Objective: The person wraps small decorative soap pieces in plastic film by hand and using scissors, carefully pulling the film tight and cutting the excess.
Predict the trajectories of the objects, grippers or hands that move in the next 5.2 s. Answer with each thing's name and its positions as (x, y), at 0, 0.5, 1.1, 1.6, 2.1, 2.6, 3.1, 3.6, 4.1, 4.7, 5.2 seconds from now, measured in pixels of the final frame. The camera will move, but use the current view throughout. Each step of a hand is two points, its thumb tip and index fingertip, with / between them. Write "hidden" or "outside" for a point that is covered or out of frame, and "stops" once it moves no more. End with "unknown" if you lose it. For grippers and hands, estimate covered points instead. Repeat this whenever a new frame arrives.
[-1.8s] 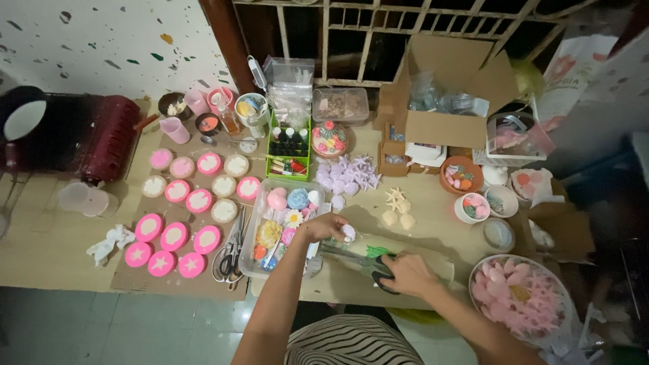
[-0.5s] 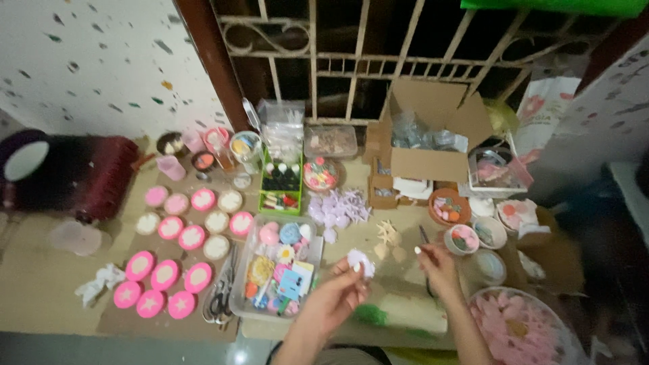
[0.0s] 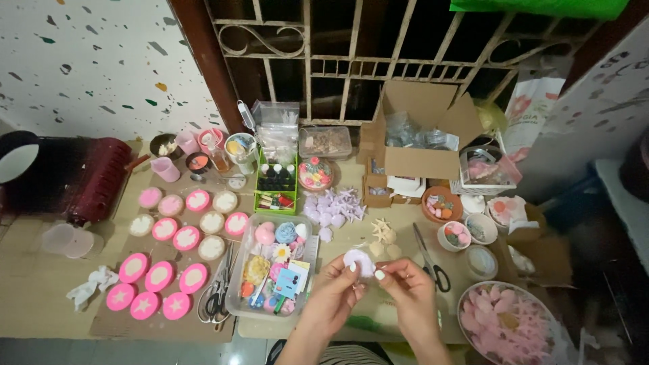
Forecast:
lilac shell soap: (358, 263) (370, 268) (374, 277) (378, 305) (367, 281) (368, 286) (373, 287) (375, 300) (372, 302) (374, 281) (370, 247)
left hand: (355, 265)/(361, 256) (362, 267)/(373, 261) (370, 278)/(377, 267) (370, 299)/(377, 292) (369, 292)/(367, 278) (370, 297)/(368, 278) (374, 297)/(375, 278) (376, 311)/(375, 274) (375, 318)/(381, 294) (378, 294)/(381, 261) (372, 255)/(371, 242)
right hand: (380, 277)/(383, 272) (386, 269)/(386, 261) (383, 275)/(389, 271) (383, 290)/(392, 276) (389, 296)/(381, 271) (400, 275)/(401, 271) (388, 275)/(382, 266) (385, 287)/(378, 278) (406, 283)/(391, 277) (390, 289)/(387, 278) (410, 247)/(405, 241)

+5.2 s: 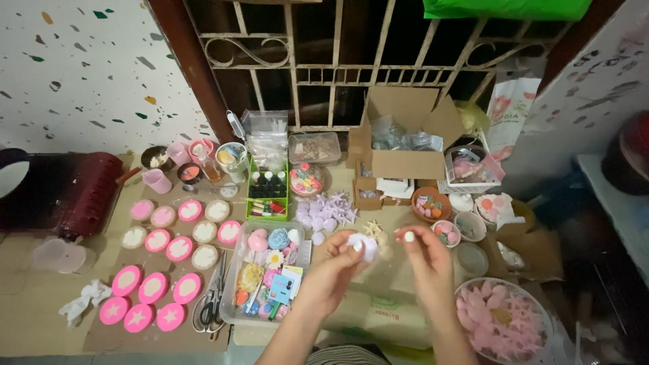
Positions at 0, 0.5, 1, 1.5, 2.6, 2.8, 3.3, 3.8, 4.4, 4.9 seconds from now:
lilac shell soap: (362, 245) (364, 245) (360, 260) (358, 263) (360, 259) (361, 261) (365, 279) (361, 275) (364, 279) (360, 306)
left hand: (364, 253)/(362, 241) (358, 249)/(358, 236) (366, 267)/(358, 253) (360, 269)/(355, 255) (356, 264)/(357, 251) (356, 265)/(360, 252) (355, 271)/(371, 256) (352, 272)/(364, 259) (352, 274)/(368, 262) (359, 309)/(368, 297)
right hand: (400, 244)/(395, 238) (377, 259)/(385, 246) (384, 269)/(391, 255) (406, 251)/(408, 246) (379, 252)/(376, 245) (374, 260)/(370, 247) (374, 272)/(378, 258) (379, 290)/(380, 272) (372, 284)/(378, 280) (378, 299)/(385, 288)

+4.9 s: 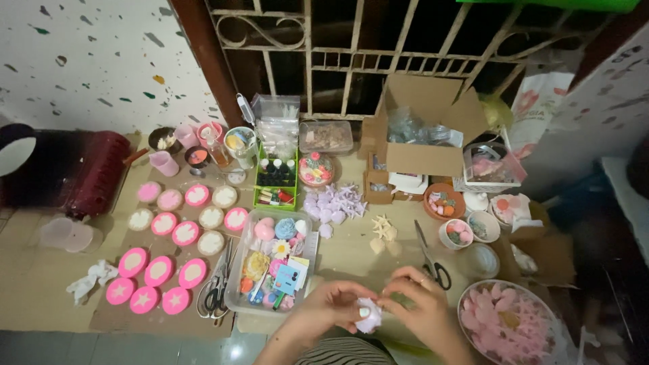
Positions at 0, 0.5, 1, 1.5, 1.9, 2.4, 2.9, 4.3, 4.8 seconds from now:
roll of plastic film: (365, 308) (365, 308) (365, 308) (365, 308) (374, 309) (371, 308) (365, 310) (353, 293) (349, 295)
lilac shell soap: (368, 315) (348, 264) (341, 228) stops
left hand: (364, 312)/(374, 299) (353, 281)/(329, 244) (283, 295)/(277, 285) (304, 291)/(301, 279) (337, 316)/(340, 290) (341, 306)/(346, 296) (339, 310)/(344, 303) (392, 309)/(394, 306) unknown
right hand: (384, 303)/(392, 291) (357, 270)/(352, 263) (345, 233)/(344, 228) (397, 255)/(396, 248) (423, 316)/(428, 304) (416, 309)/(424, 297) (395, 307)/(393, 297) (367, 252)/(365, 246) (322, 234)/(329, 224)

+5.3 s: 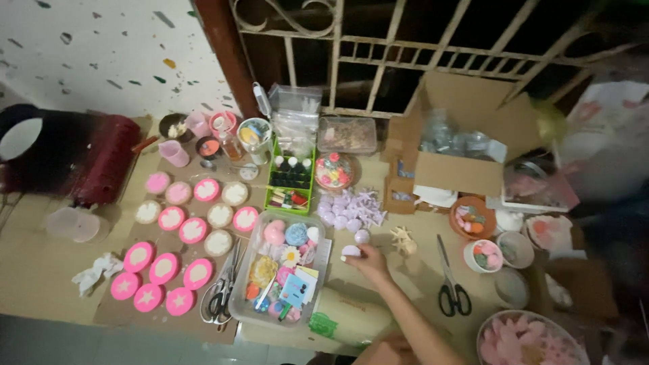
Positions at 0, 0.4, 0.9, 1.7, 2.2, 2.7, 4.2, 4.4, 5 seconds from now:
black-handled scissors: (449, 282) (449, 282) (449, 282) (449, 282) (449, 282) (449, 282) outside (492, 364) outside
roll of plastic film: (360, 322) (388, 330) outside stops
lilac shell soap: (351, 251) (415, 292) (402, 307) (408, 316) (408, 313) (411, 326) (412, 311) stops
left hand: (412, 361)/(420, 353) (403, 326)/(411, 325) (413, 311)/(421, 309) (407, 292)/(415, 290) (399, 292)/(406, 284) (399, 334)/(424, 317) (402, 317)/(407, 307) (403, 314)/(407, 304) (404, 311)/(406, 304)
right hand: (347, 260)/(351, 252) (418, 294)/(412, 282) (411, 300)/(405, 296) (404, 323)/(408, 300) (404, 319)/(405, 301) (402, 325)/(401, 313) outside/(509, 353) outside/(503, 347) outside/(488, 352)

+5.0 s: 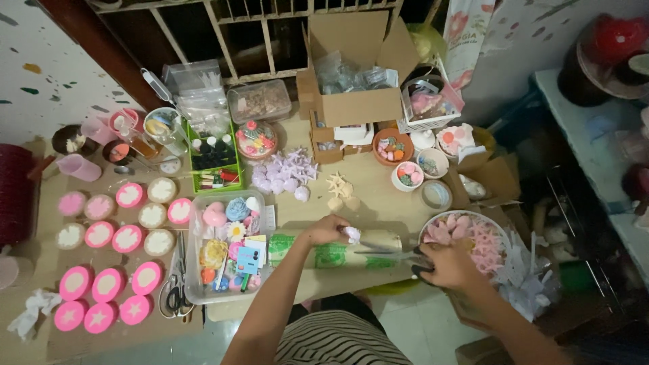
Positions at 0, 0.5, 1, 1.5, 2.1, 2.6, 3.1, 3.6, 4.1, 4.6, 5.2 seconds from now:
black-handled scissors: (404, 257) (388, 262) (365, 269) (359, 270) (380, 207) (336, 239) stops
lilac shell soap: (352, 234) (349, 230) (348, 237) (342, 218) (331, 213) (325, 218) (330, 229) (333, 233) (336, 254) (340, 294) (327, 266)
left hand: (349, 242)/(350, 236) (346, 238)/(350, 232) (345, 238)/(344, 237) (340, 218)/(342, 219) (324, 218)/(330, 213) (321, 225)/(327, 215) (328, 238)/(330, 227) (329, 241)/(335, 233) (329, 261)/(336, 251) (321, 294)/(342, 275) (332, 279)/(325, 261)
right hand: (422, 274)/(420, 247) (405, 280)/(408, 260) (373, 291)/(381, 274) (370, 290)/(374, 278) (382, 224)/(395, 222) (375, 212)/(369, 202) (357, 221)/(355, 217) (349, 226)/(345, 219) (350, 251)/(350, 240) (342, 279)/(353, 263) (347, 279)/(351, 260)

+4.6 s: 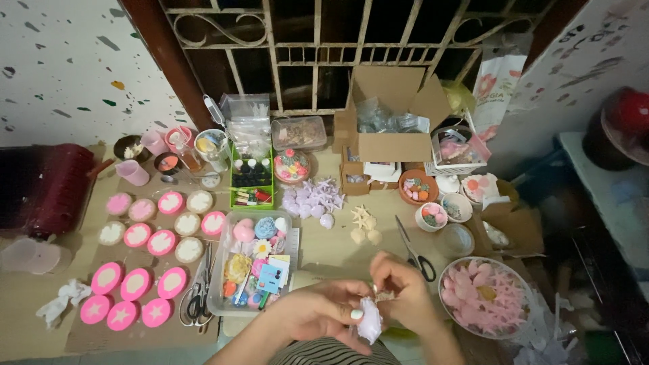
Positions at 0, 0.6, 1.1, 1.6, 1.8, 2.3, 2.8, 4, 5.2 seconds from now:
lilac shell soap: (369, 319) (361, 289) (363, 291) (363, 285) (363, 284) (368, 289) (365, 293) (376, 266) (378, 288)
left hand: (354, 315)/(374, 301) (365, 301)/(360, 283) (366, 303)/(370, 286) (365, 295)/(366, 279) (366, 294)/(369, 280) (368, 298)/(373, 284) (366, 303)/(382, 274) (376, 280)/(376, 263) (367, 301)/(379, 278)
right hand: (371, 305)/(384, 291) (378, 305)/(384, 288) (392, 284)/(395, 286) (403, 268)/(391, 266) (386, 290)/(384, 275) (384, 273)/(383, 276) (371, 289)/(368, 270) (388, 285)/(393, 270) (391, 260)/(388, 262)

